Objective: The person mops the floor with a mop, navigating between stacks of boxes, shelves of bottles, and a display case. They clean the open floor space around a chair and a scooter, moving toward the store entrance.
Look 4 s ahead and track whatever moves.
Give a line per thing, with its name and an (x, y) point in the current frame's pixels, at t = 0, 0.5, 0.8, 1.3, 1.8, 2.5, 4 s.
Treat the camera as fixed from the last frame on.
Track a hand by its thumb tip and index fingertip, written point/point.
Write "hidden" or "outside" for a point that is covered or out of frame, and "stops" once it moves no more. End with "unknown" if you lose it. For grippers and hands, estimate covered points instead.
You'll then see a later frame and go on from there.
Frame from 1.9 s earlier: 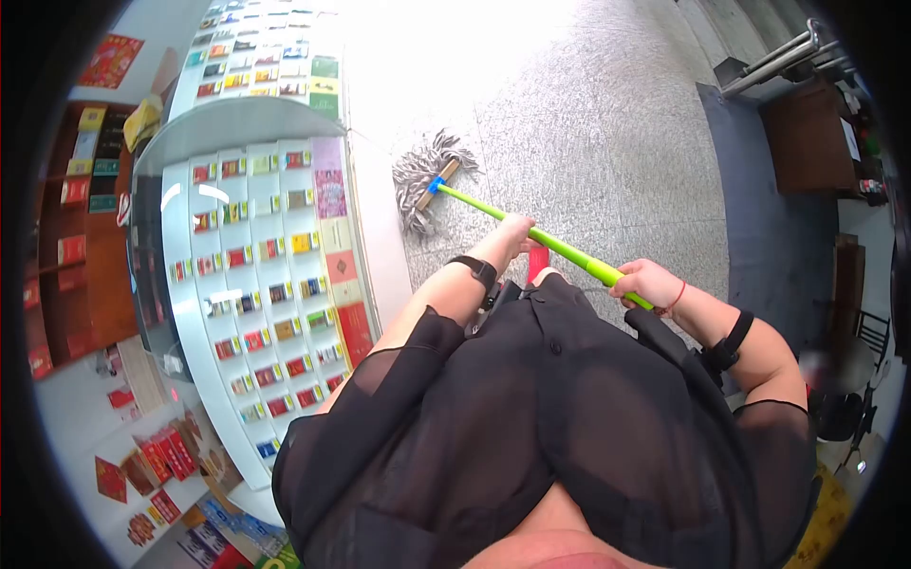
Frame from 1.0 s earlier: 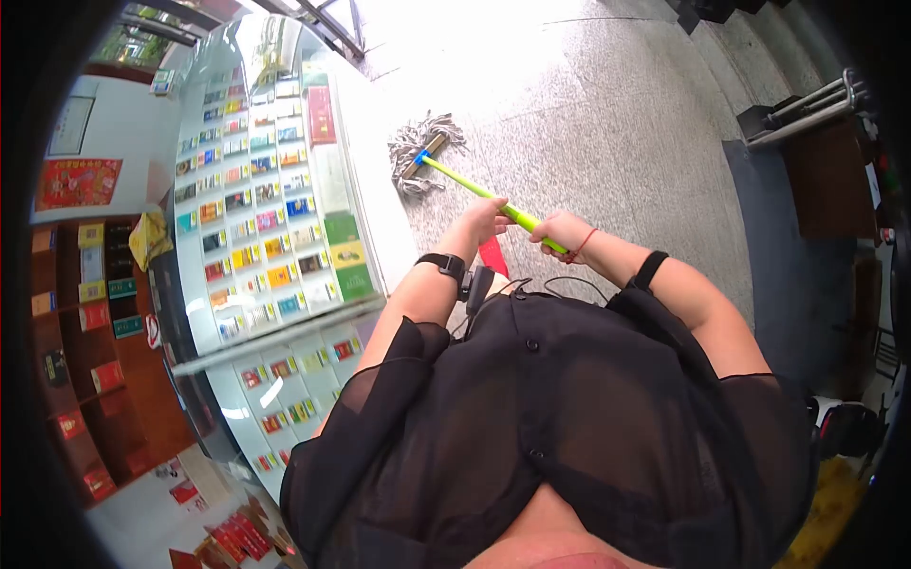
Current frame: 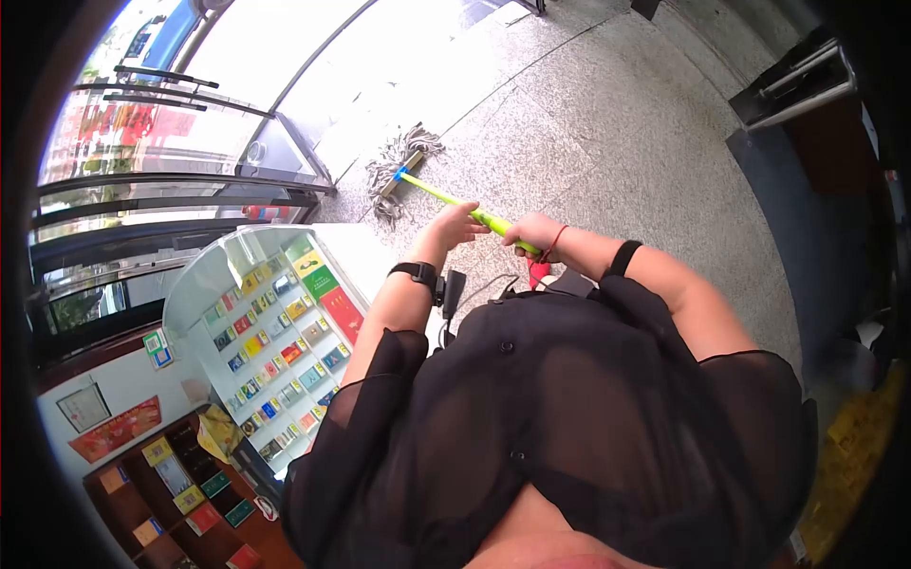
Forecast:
green-handled string mop: (443, 196) (452, 111) (483, 50) (576, 30) (587, 32) (604, 57) (777, 248)
left hand: (475, 203)/(480, 211) (493, 134)/(502, 150) (515, 83)/(519, 99) (595, 69)/(590, 86) (599, 74)/(587, 86) (570, 81)/(556, 84) (751, 259)/(744, 258)
right hand: (505, 242)/(510, 245) (523, 160)/(528, 167) (534, 105)/(537, 112) (605, 86)/(608, 92) (595, 83)/(593, 91) (534, 67)/(532, 73) (760, 252)/(756, 251)

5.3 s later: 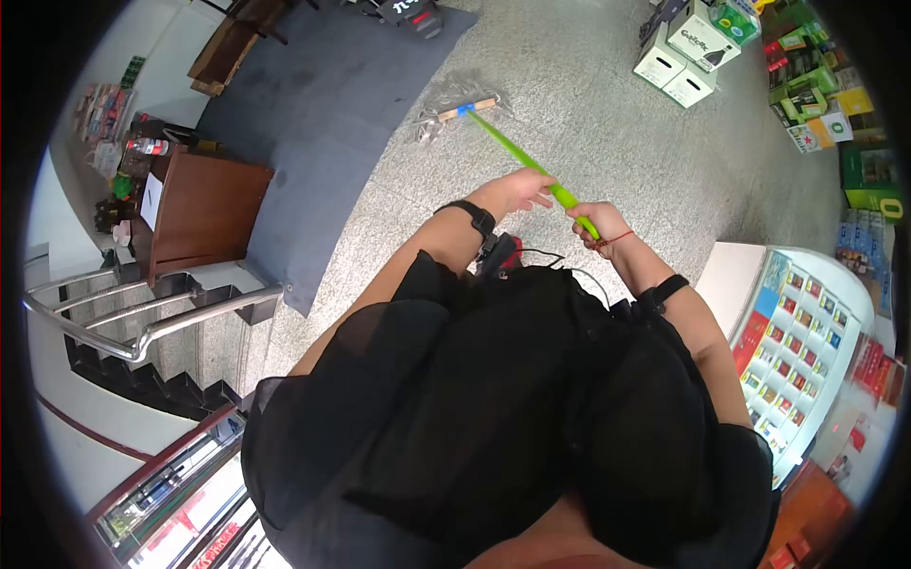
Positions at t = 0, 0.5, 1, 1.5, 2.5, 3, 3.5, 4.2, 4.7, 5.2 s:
green-handled string mop: (510, 145) (589, 45) (615, 3) outside outside outside (474, 22) (413, 146) (402, 243) (399, 366)
left hand: (555, 178)/(555, 185) (642, 78)/(635, 89) (658, 23)/(659, 35) outside outside outside outside/(443, 18) (376, 112)/(389, 134) (360, 205)/(372, 202) (354, 325)/(364, 317)
right hand: (570, 210)/(571, 214) (668, 92)/(668, 98) (694, 30)/(696, 36) outside outside outside outside (378, 69)/(379, 79) (352, 173)/(351, 195) (348, 311)/(349, 322)

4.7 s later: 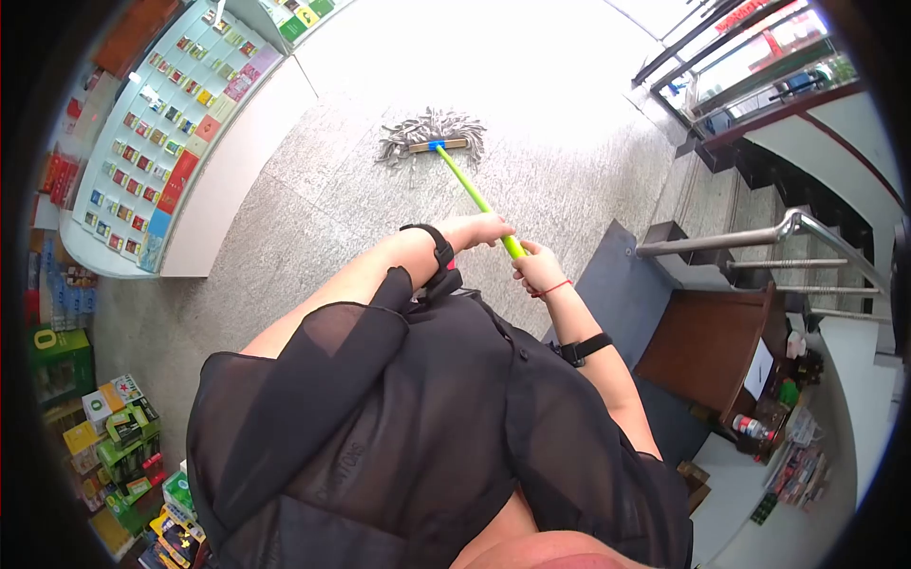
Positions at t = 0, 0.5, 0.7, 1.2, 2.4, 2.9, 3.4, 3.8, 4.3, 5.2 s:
green-handled string mop: (465, 182) (485, 70) (494, 50) (533, 8) outside outside outside outside outside outside
left hand: (513, 231)/(503, 236) (533, 112)/(524, 121) (539, 87)/(532, 97) (573, 36)/(564, 45) outside outside outside outside outside outside
right hand: (516, 263)/(522, 241) (534, 119)/(537, 113) (541, 93)/(544, 90) (580, 31)/(578, 31) outside outside outside outside outside outside

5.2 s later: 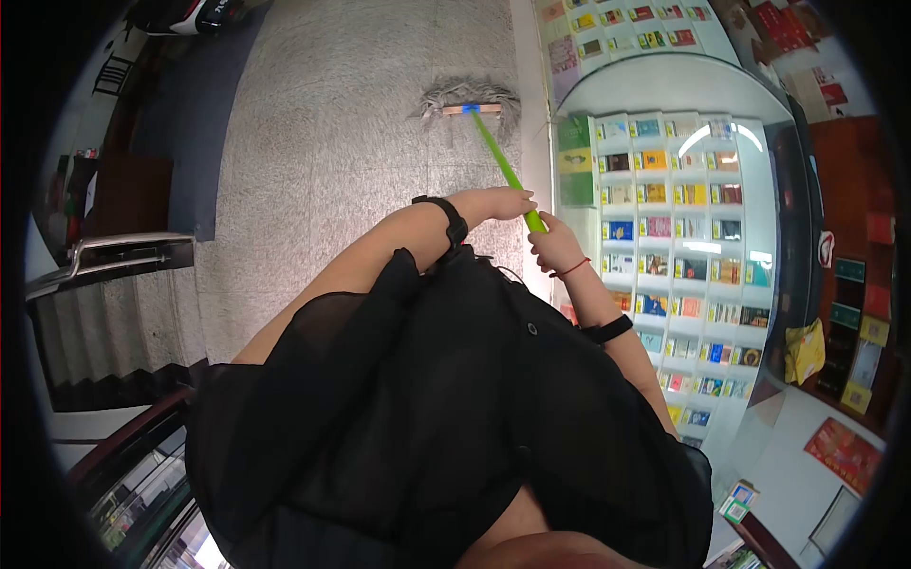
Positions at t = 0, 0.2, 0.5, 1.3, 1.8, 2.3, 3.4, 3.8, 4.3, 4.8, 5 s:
green-handled string mop: (495, 148) (500, 85) (501, 38) outside outside outside outside outside outside outside outside
left hand: (534, 206)/(531, 195) (540, 142)/(536, 137) (536, 84)/(533, 84) outside outside outside outside outside outside outside outside
right hand: (533, 237)/(535, 221) (540, 155)/(539, 149) (534, 92)/(540, 86) outside outside outside outside outside outside outside outside

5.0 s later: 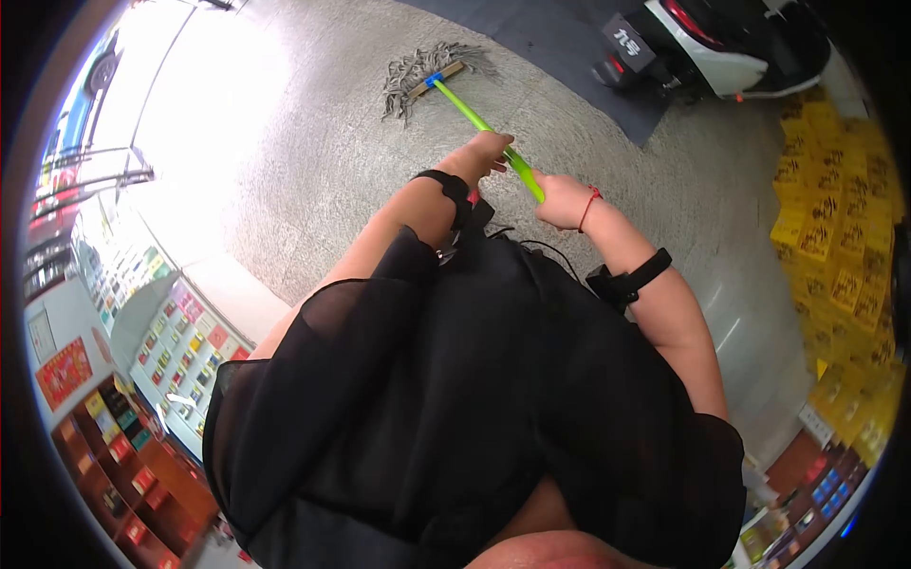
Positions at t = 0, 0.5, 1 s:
green-handled string mop: (471, 117) (455, 104) (425, 96)
left hand: (513, 139)/(506, 146) (495, 106)/(492, 118) (458, 87)/(457, 100)
right hand: (544, 208)/(541, 185) (520, 149)/(513, 136) (481, 132)/(479, 120)

